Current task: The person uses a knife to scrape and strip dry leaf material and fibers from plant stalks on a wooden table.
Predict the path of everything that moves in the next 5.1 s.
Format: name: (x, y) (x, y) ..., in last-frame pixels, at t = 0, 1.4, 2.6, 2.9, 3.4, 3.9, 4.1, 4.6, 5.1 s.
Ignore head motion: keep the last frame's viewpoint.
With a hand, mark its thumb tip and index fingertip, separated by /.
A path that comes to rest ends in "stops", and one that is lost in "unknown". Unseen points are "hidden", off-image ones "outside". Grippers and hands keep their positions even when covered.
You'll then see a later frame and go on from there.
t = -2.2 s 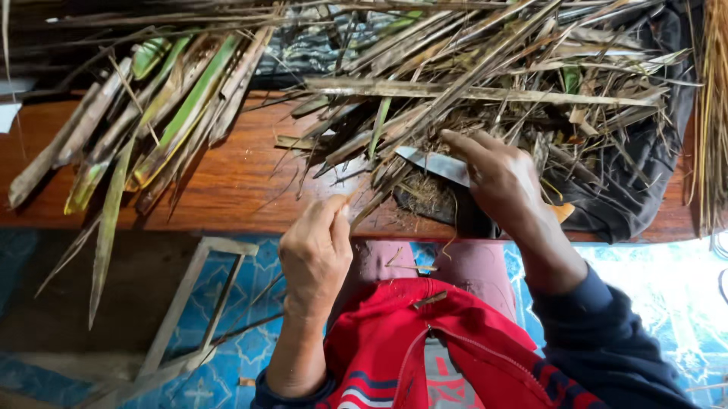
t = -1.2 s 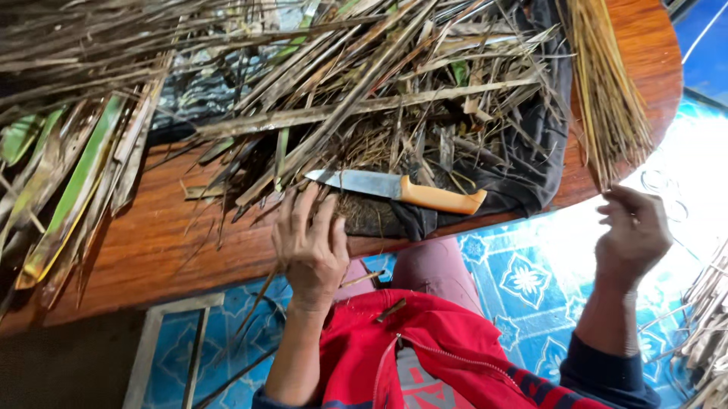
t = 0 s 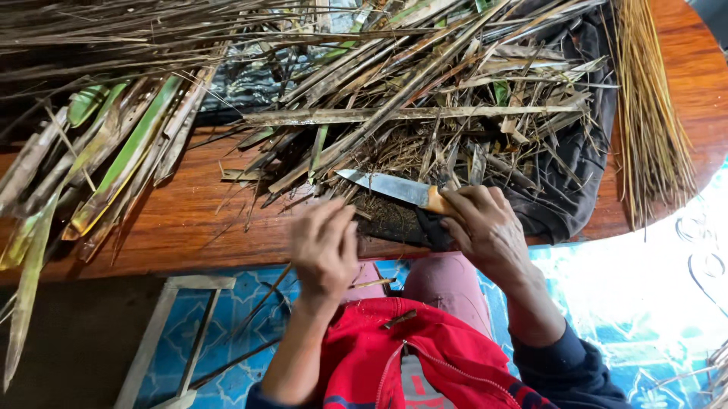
knife with orange handle: (423, 197) (497, 167) (472, 187) (473, 189) (473, 193) (466, 199) (468, 199) (480, 191) (487, 191)
long brown folded palm leaf: hidden hidden hidden (186, 111) (211, 125) (151, 148) (217, 121) (328, 108) (254, 88)
left hand: (354, 222)/(354, 211) (414, 132)/(410, 136) (190, 144)/(178, 116) (172, 107)/(170, 105) (193, 197)/(181, 193) (186, 258)/(181, 226) (235, 153)/(251, 128) (336, 117)/(336, 110) (274, 90)/(265, 102)
right hand: (441, 218)/(444, 192) (513, 196)/(509, 168) (461, 211)/(466, 210) (461, 213)/(466, 214) (466, 209)/(473, 195) (461, 212)/(457, 180) (471, 199)/(456, 182) (489, 196)/(474, 182) (476, 202)/(468, 178)

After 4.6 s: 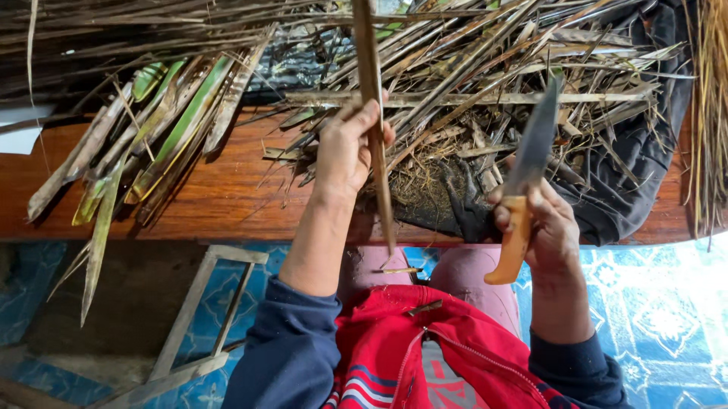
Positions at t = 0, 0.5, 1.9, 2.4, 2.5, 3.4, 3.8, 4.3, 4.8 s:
knife with orange handle: (521, 185) (531, 185) (524, 190) (529, 192) (540, 199) (588, 190) stops
long brown folded palm leaf: (370, 91) (299, 70) (446, 99) (392, 103) (381, 96) (427, 105) (399, 96) (407, 99) (409, 102)
left hand: (377, 101)/(378, 93) (318, 72)/(309, 83) (442, 183)/(431, 180) (401, 192)/(397, 188) (381, 198)/(377, 195) (384, 208)/(393, 205) (375, 205)/(382, 201) (375, 204)/(385, 193) (377, 204)/(384, 200)
right hand: (531, 190)/(516, 174) (516, 196)/(509, 171) (549, 183)/(501, 171) (545, 195)/(505, 177) (561, 199)/(511, 184) (619, 182)/(566, 166) (610, 180)/(563, 167) (601, 180)/(563, 167) (592, 183)/(562, 168)

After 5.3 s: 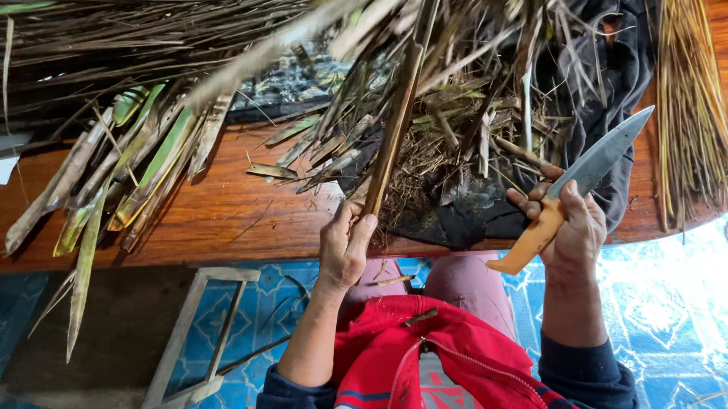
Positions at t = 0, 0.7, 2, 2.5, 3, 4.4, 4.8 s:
knife with orange handle: (565, 191) (564, 191) (565, 191) (568, 193) (568, 189) (554, 178) (551, 180)
long brown folded palm leaf: (399, 114) (401, 114) (360, 118) (233, 172) (242, 129) stops
long tan dry palm leaf: hidden hidden hidden hidden hidden (370, 39) (448, 94)
left hand: (368, 217)/(366, 222) (370, 220)/(376, 208) (348, 237)/(351, 221) (162, 299)/(158, 292) (262, 157)/(227, 148) (360, 85)/(369, 85) (419, 215)/(403, 186)
right hand: (570, 183)/(546, 171) (564, 184)/(542, 170) (560, 185)/(544, 170) (563, 188)/(546, 174) (560, 185)/(543, 175) (551, 175)/(531, 163) (558, 175)/(530, 162)

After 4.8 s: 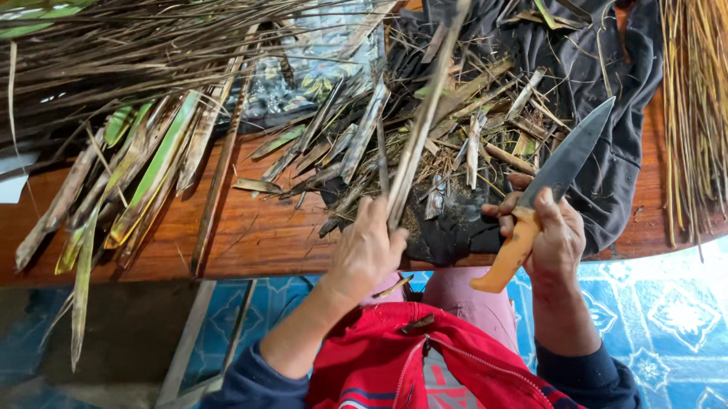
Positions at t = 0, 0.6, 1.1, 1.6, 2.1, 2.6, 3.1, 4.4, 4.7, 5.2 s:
knife with orange handle: (538, 197) (518, 162) (462, 141) (439, 141) (430, 161) (421, 178) (432, 192) (422, 186) (421, 183) (448, 150)
long tan dry palm leaf: (430, 108) (446, 77) (443, 39) (397, 49) (410, 52) (427, 62) (421, 70) (385, 60) (396, 61) (439, 56)
left hand: (402, 232)/(388, 202) (406, 184)/(394, 169) (398, 105)/(403, 114) (385, 114)/(392, 110) (379, 125)/(386, 116) (381, 149)/(395, 143) (383, 169)/(382, 177) (366, 146)/(369, 136) (375, 143)/(375, 140) (370, 152)/(367, 158)
right hand: (543, 193)/(518, 177) (503, 152)/(494, 123) (453, 96)/(435, 97) (433, 120)/(418, 94) (415, 136)/(399, 102) (406, 155)/(385, 116) (416, 182)/(392, 152) (399, 161)/(380, 120) (400, 159)/(385, 118) (433, 120)/(425, 96)

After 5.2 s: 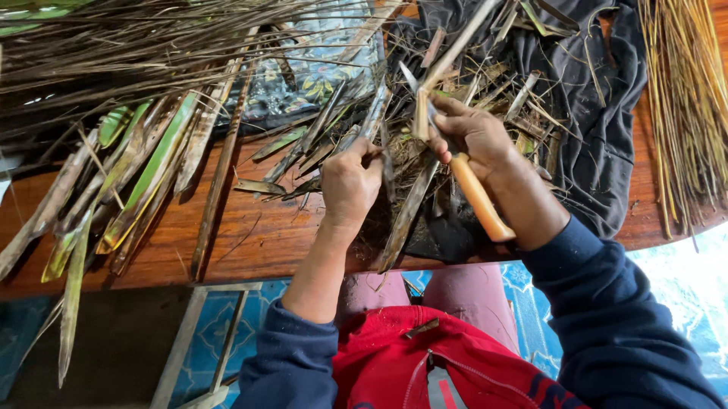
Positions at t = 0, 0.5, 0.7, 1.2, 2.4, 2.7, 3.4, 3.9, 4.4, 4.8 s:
knife with orange handle: (452, 153) (426, 189) (428, 190) (433, 175) (412, 208) (511, 141) (472, 139) (448, 180) (451, 184) (464, 172)
long tan dry palm leaf: (444, 62) (425, 63) (392, 58) (431, 72) (406, 127) (414, 143) (397, 120) (423, 96) (417, 110) (422, 136)
left hand: (377, 155)/(374, 161) (364, 146)/(370, 153) (369, 148)/(377, 150) (362, 166)/(368, 170) (329, 234)/(335, 221) (262, 250)/(266, 244) (370, 179)/(342, 167) (385, 164)/(394, 140) (390, 202)/(374, 188) (396, 198)/(393, 188)
right hand: (437, 124)/(428, 102) (406, 164)/(388, 121) (406, 161)/(387, 121) (419, 145)/(403, 115) (400, 186)/(404, 192) (502, 116)/(505, 104) (465, 108)/(461, 82) (429, 146)/(410, 128) (434, 141)/(422, 126) (452, 119)/(432, 105)

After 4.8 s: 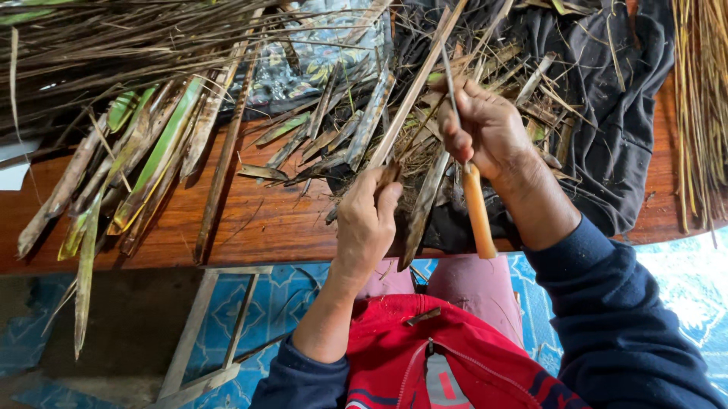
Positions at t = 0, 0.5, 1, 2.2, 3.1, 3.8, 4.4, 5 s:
knife with orange handle: (466, 157) (443, 202) (478, 143) (441, 228) (470, 173) (464, 194) (470, 236) (450, 273)
long tan dry palm leaf: (423, 119) (397, 99) (424, 111) (410, 134) (428, 108) (430, 132) (430, 123) (431, 132)
left hand: (395, 183)/(392, 172) (380, 161)/(379, 159) (386, 191)/(391, 199) (375, 191)/(386, 190) (378, 214)/(389, 205) (380, 219)/(388, 218) (370, 214)/(369, 205) (368, 219)/(367, 206)
right hand: (455, 101)/(435, 87) (409, 162)/(384, 131) (461, 87)/(453, 60) (410, 169)/(396, 152) (446, 119)/(436, 91) (439, 139)/(430, 112) (446, 181)/(434, 147) (417, 214)/(400, 186)

